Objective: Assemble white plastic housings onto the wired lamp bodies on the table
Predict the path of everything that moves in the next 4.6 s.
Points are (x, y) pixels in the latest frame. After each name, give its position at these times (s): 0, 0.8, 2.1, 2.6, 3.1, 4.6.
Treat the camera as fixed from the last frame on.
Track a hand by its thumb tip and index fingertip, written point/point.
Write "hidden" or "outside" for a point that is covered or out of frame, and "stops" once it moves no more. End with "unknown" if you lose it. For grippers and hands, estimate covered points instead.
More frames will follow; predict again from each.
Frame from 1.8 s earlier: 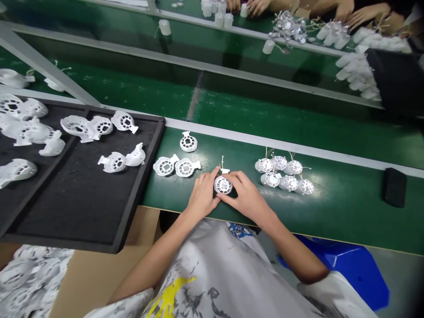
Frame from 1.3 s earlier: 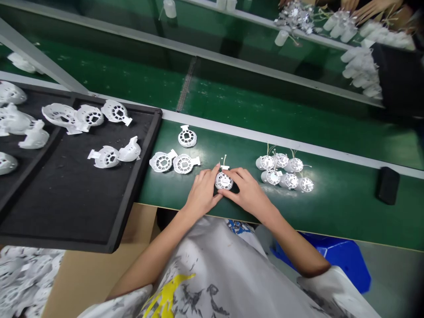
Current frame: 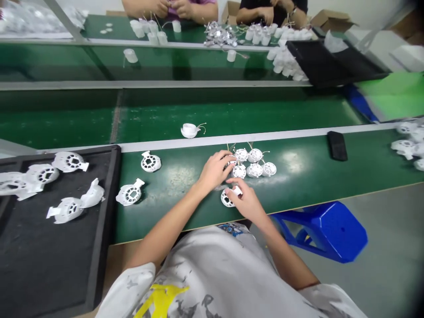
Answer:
white plastic housing: (229, 197) (206, 194) (190, 197) (190, 198) (149, 161) (135, 133)
white plastic housing: (150, 163) (150, 163) (150, 163) (150, 163) hidden (231, 185)
wired lamp body: (117, 165) (46, 139) stops
wired lamp body: (229, 161) (189, 197) (190, 198) (190, 200) (149, 163) (134, 133)
wired lamp body: (239, 171) (239, 171) (239, 171) (239, 171) (239, 171) (198, 192)
left hand: (233, 164)/(236, 160) (194, 205)/(187, 188) (195, 205)/(186, 181) (195, 205)/(188, 181) (156, 154)/(157, 147) (200, 199)/(194, 188)
right hand: (227, 191)/(226, 184) (193, 184)/(196, 185) (188, 204)/(190, 190) (189, 206)/(189, 189) (160, 185)/(162, 161) (229, 192)/(228, 179)

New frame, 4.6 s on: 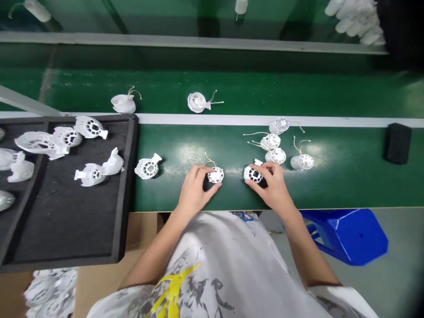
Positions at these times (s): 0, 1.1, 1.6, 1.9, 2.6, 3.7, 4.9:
white plastic housing: (253, 173) (212, 176) (218, 173) (234, 105) (81, 102) stops
white plastic housing: (148, 167) (148, 167) (148, 167) (148, 167) (148, 167) (145, 164) (225, 169)
wired lamp body: (216, 175) (213, 176) (219, 175) (235, 105) (80, 101) stops
wired lamp body: (276, 156) (276, 156) (276, 156) (285, 158) (228, 174) (224, 170) (226, 169)
left hand: (218, 183)/(213, 171) (214, 183)/(212, 156) (214, 170)/(217, 162) (228, 116)/(226, 102) (230, 182)/(224, 167) (162, 174)/(155, 159) (224, 180)/(223, 160)
right hand: (250, 180)/(250, 166) (213, 184)/(213, 167) (213, 182)/(215, 164) (274, 160)/(287, 140) (226, 177)/(224, 167) (236, 183)/(231, 170) (221, 177)/(219, 162)

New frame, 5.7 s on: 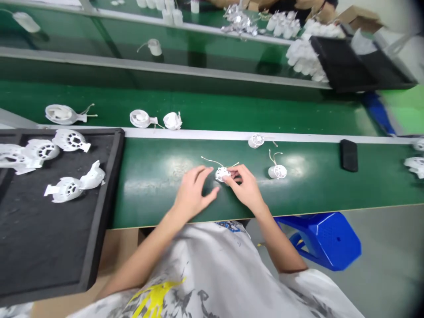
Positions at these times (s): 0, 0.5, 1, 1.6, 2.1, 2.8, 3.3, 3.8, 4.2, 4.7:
white plastic housing: (93, 177) (93, 177) (93, 177) (93, 177) (99, 170) (212, 181) (210, 181) (170, 105) (136, 107) (136, 107)
wired lamp body: (223, 174) (214, 180) (216, 181) (210, 182) (210, 185) (211, 183) (210, 182) (170, 104) (135, 106) (135, 106)
wired lamp body: (256, 140) (256, 140) (256, 140) (256, 140) (256, 140) (256, 140) (256, 140) (255, 139) (205, 179) (205, 182)
left hand: (214, 183)/(211, 167) (218, 189)/(217, 169) (220, 189)/(218, 174) (219, 189)/(216, 175) (105, 179)/(102, 175) (206, 190)/(205, 163) (208, 191)/(209, 173) (175, 111)/(175, 98) (203, 188)/(207, 173) (205, 187)/(208, 176)
right hand: (225, 177)/(226, 173) (218, 169)/(221, 175) (219, 168)/(219, 172) (212, 186)/(211, 181) (216, 182)/(214, 174) (205, 190)/(206, 173) (204, 191)/(206, 174) (256, 137)/(256, 134) (204, 184)/(202, 177) (205, 183)/(203, 182)

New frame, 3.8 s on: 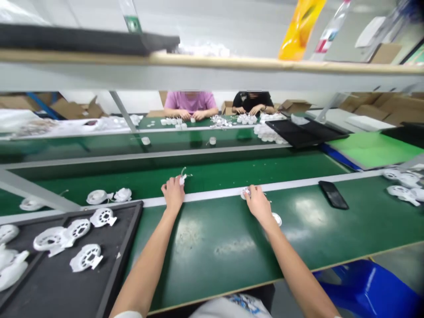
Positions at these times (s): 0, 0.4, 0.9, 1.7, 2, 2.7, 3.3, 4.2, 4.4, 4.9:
white plastic housing: (182, 180) (111, 194) stops
white plastic housing: (86, 257) (86, 257) (86, 257) (86, 257) (86, 257) (86, 257) (86, 257) (86, 257) (94, 257) (205, 266)
wired lamp body: (182, 180) (162, 187) stops
wired lamp body: (246, 193) (210, 237) (210, 240) (211, 238) (211, 238) (209, 239) (208, 241) (207, 247) (207, 245) (205, 244)
left hand: (184, 183)/(184, 174) (210, 247)/(211, 230) (211, 246)/(213, 233) (214, 249)/(208, 222) (213, 248)/(210, 226) (212, 248)/(208, 228) (210, 250)/(213, 234) (207, 256)/(205, 232) (102, 261)/(109, 243) (200, 244)/(206, 249)
right hand: (246, 191)/(246, 189) (209, 242)/(208, 235) (210, 241)/(208, 240) (216, 230)/(210, 227) (212, 229)/(212, 230) (215, 235)/(213, 237) (218, 228)/(215, 229) (213, 247)/(209, 246) (212, 246)/(208, 246) (209, 282)/(202, 261)

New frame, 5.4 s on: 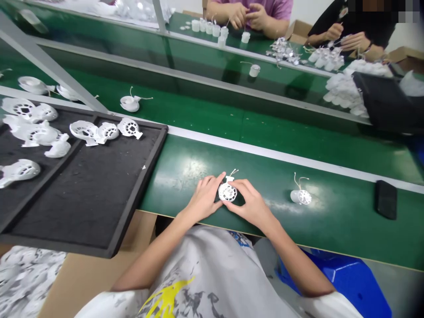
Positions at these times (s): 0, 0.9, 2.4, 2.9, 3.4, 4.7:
white plastic housing: (228, 191) (251, 187) (201, 119) stops
white plastic housing: (129, 128) (129, 128) (129, 128) (129, 128) (130, 129) (226, 187)
wired lamp body: (229, 193) (254, 189) (201, 118) stops
wired lamp body: (301, 197) (301, 197) (225, 191) (226, 191) (225, 190) (225, 187)
left hand: (223, 199)/(224, 172) (249, 179)/(248, 173) unknown
right hand: (228, 199)/(227, 183) (251, 200)/(258, 181) (226, 199)/(232, 190) (233, 190)/(230, 189) (238, 190)/(234, 187) (226, 198)/(228, 181)

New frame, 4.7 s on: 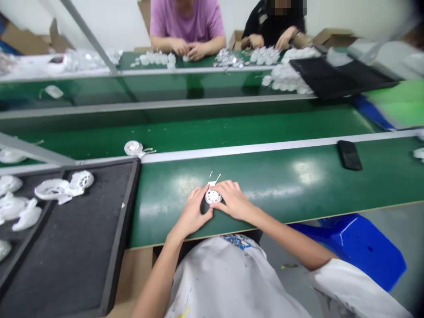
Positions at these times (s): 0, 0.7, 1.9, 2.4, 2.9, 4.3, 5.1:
white plastic housing: (213, 196) (225, 171) (173, 141) stops
white plastic housing: (81, 180) hidden (68, 185) (97, 190) stops
white plastic housing: (54, 189) hidden hidden (85, 209) (83, 208) hidden hidden
white plastic housing: (4, 250) (4, 250) (4, 250) (4, 250) (36, 200) hidden hidden
bunch of white housings: (10, 200) (10, 200) (10, 200) (10, 200) (10, 200) outside outside
wired lamp body: (213, 197) (223, 172) (172, 141) stops
wired lamp body: hidden hidden hidden hidden hidden (133, 100) (159, 96)
left hand: (211, 207)/(209, 186) (242, 171)/(236, 165) (70, 193)/(60, 184) (96, 210)/(90, 195) (23, 210)/(21, 192) outside unknown
right hand: (210, 208)/(208, 191) (241, 172)/(240, 161) unknown

